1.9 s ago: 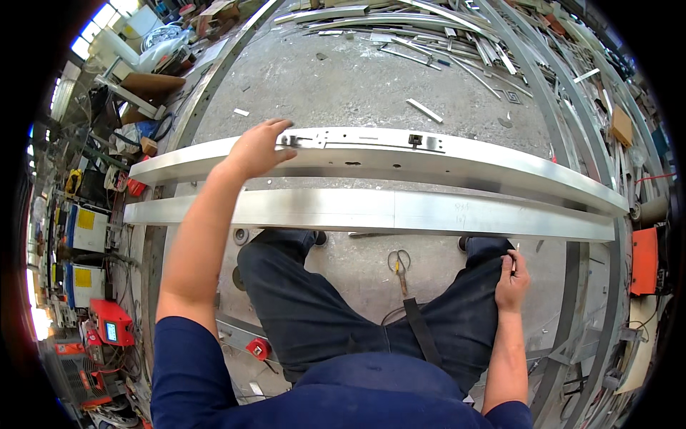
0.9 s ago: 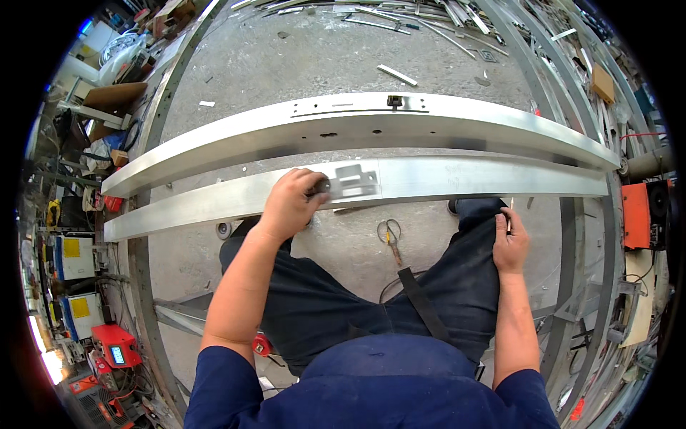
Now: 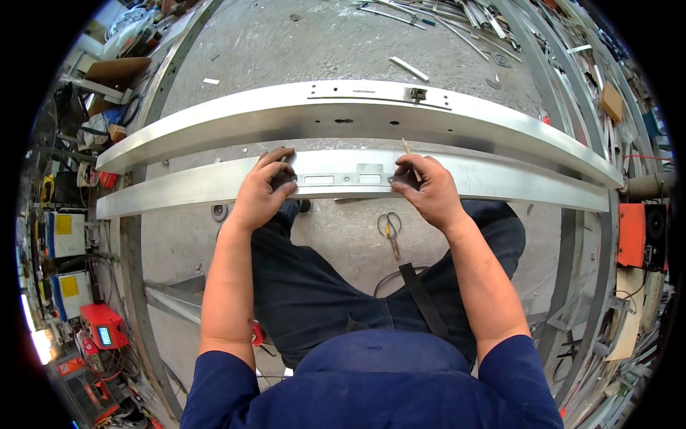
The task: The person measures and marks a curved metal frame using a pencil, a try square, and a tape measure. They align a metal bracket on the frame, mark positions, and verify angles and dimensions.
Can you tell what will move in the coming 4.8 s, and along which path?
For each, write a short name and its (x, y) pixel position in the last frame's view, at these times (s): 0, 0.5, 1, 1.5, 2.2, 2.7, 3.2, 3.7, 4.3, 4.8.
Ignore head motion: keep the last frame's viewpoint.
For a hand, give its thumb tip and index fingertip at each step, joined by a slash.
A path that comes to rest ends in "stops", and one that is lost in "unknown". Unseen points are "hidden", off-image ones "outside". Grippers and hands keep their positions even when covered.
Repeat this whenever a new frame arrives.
left hand: (292, 186)/(290, 174) (280, 193)/(282, 178) stops

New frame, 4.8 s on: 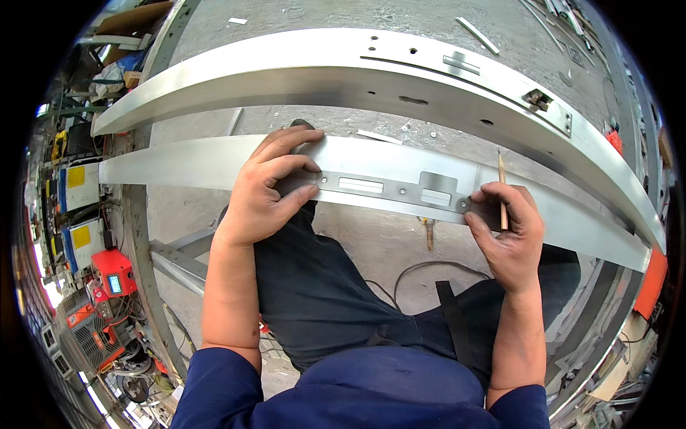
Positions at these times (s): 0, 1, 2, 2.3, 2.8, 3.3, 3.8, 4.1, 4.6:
left hand: (310, 192)/(314, 172) (305, 193)/(306, 171) (311, 190)/(310, 170) (312, 192)/(313, 171) (312, 192)/(314, 173) (311, 191)/(312, 171) (387, 251)/(396, 191) (380, 247)/(387, 186) (373, 242)/(392, 186)

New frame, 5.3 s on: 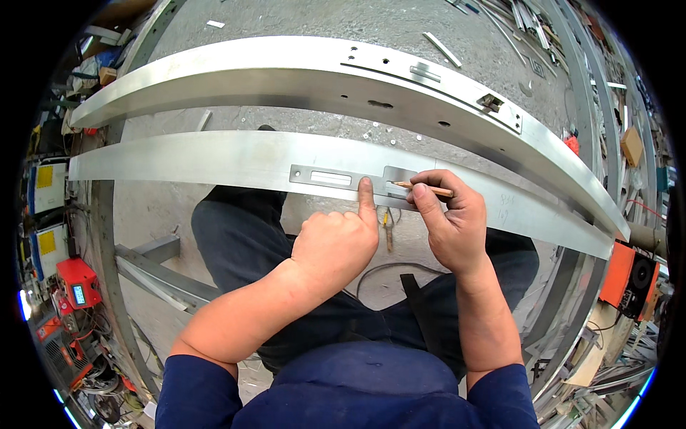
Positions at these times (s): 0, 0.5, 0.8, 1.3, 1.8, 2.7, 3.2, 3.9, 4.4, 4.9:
slotted metal strike plate: (360, 183) (360, 182) (360, 183) (359, 183) (360, 182) (361, 182) (364, 183) (351, 176) (349, 175) (359, 176)
wooden pencil: (424, 188) (417, 189) (417, 190) (416, 172) (422, 171) (410, 196) (421, 181) (341, 163) (340, 163) (360, 155)
left hand: (349, 231)/(364, 182) (352, 231)/(367, 180) (353, 231)/(367, 181) (354, 229)/(367, 180) (355, 228)/(369, 180) (357, 229)/(369, 182) (358, 231)/(370, 181) (369, 239)/(371, 240) (372, 239)/(373, 239) (370, 233)/(370, 217)
right hand: (413, 188)/(411, 183) (409, 190)/(407, 183) (407, 190)/(406, 187) (404, 171)/(410, 175) (409, 178)/(419, 178) (411, 209)/(410, 196) (406, 188)/(408, 177) (330, 169)/(332, 164) (329, 168)/(333, 167) (347, 163)/(356, 165)

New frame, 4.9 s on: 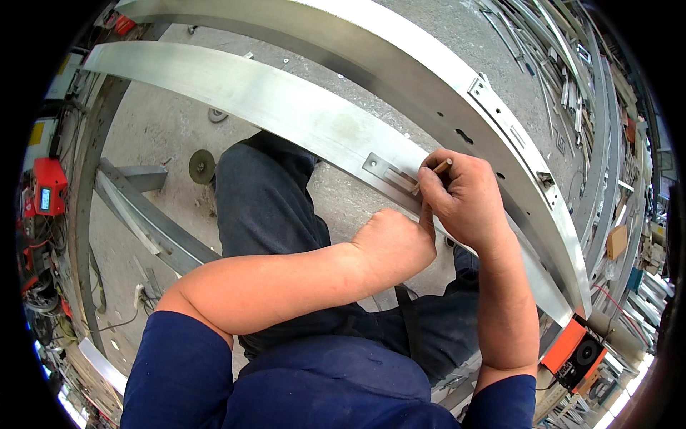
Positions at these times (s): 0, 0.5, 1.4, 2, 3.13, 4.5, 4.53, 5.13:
slotted metal strike plate: (409, 187) (407, 186) (398, 180) (420, 194) (384, 300) (445, 363) (454, 366) (439, 370)
wooden pencil: (435, 173) (424, 195) (413, 187) (503, 264) (426, 304) hidden hidden hidden
plain aluminium frame profile: (409, 164) (409, 164) (409, 164) (409, 164) (409, 164) (452, 190) (448, 186) (487, 226)
left hand: (400, 242)/(405, 227) (403, 247)/(404, 249) (407, 251)/(407, 249) (402, 236)/(425, 196) (368, 308)/(375, 292) (264, 132)/(253, 98) (250, 123)/(239, 95) (234, 70)/(264, 73)
right hand: (422, 174)/(426, 179) (415, 195)/(423, 194) (405, 186)/(400, 176) (498, 262)/(494, 254) (398, 331)/(414, 317) (445, 366)/(454, 370) (456, 362)/(463, 364) (540, 284)/(527, 267)

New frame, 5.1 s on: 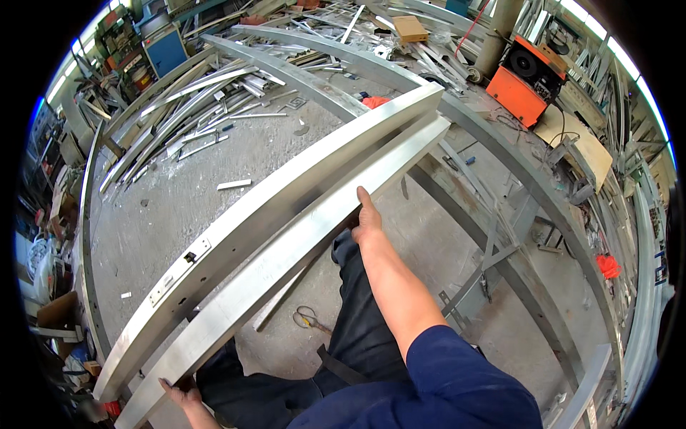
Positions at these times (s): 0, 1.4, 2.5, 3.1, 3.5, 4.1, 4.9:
plain aluminium frame profile: (263, 271) (254, 266) (254, 261) (252, 262) (253, 266) (239, 286) (228, 293)
left hand: (157, 377)/(167, 363) (157, 354)/(165, 343) (158, 352)/(166, 342) (160, 351)/(166, 340) (162, 354)/(168, 341) (168, 352)/(178, 342) (172, 351)/(182, 343)
right hand: (359, 186)/(353, 194) (351, 179)/(353, 183) (351, 177)/(356, 181) (348, 179)/(355, 183) (348, 181)/(353, 185) (366, 172)/(360, 177) (373, 169)/(366, 172)

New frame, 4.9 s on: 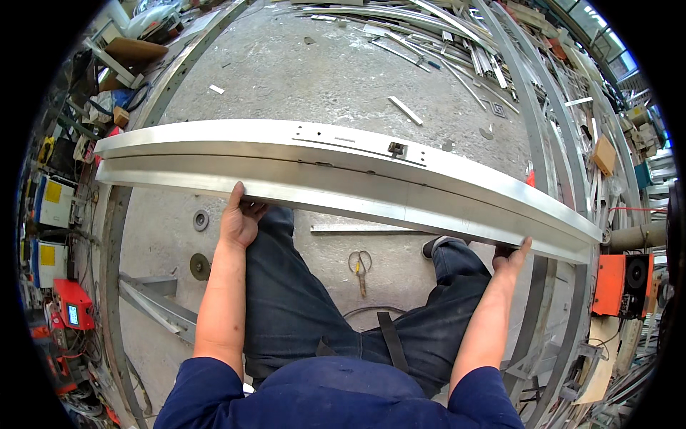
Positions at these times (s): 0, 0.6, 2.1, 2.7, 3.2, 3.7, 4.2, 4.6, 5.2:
wooden pencil: hidden (561, 256) (509, 189) (506, 191) (508, 183) (508, 185) (508, 185) (499, 175) (502, 176)
left hand: (238, 184)/(251, 183) (216, 194)/(202, 191) (242, 162)/(226, 133) (250, 160)/(231, 133) (250, 161)/(235, 129) (253, 161)/(236, 131) (256, 164)/(244, 130) (259, 161)/(246, 131) (258, 154)/(249, 123)
right hand: (531, 238)/(520, 230) (541, 246)/(562, 249) (490, 211)/(500, 186) (489, 210)/(498, 184) (477, 204)/(497, 181) (477, 204)/(497, 181) (480, 206)/(496, 182) (473, 204)/(490, 178) (473, 198)/(491, 174)

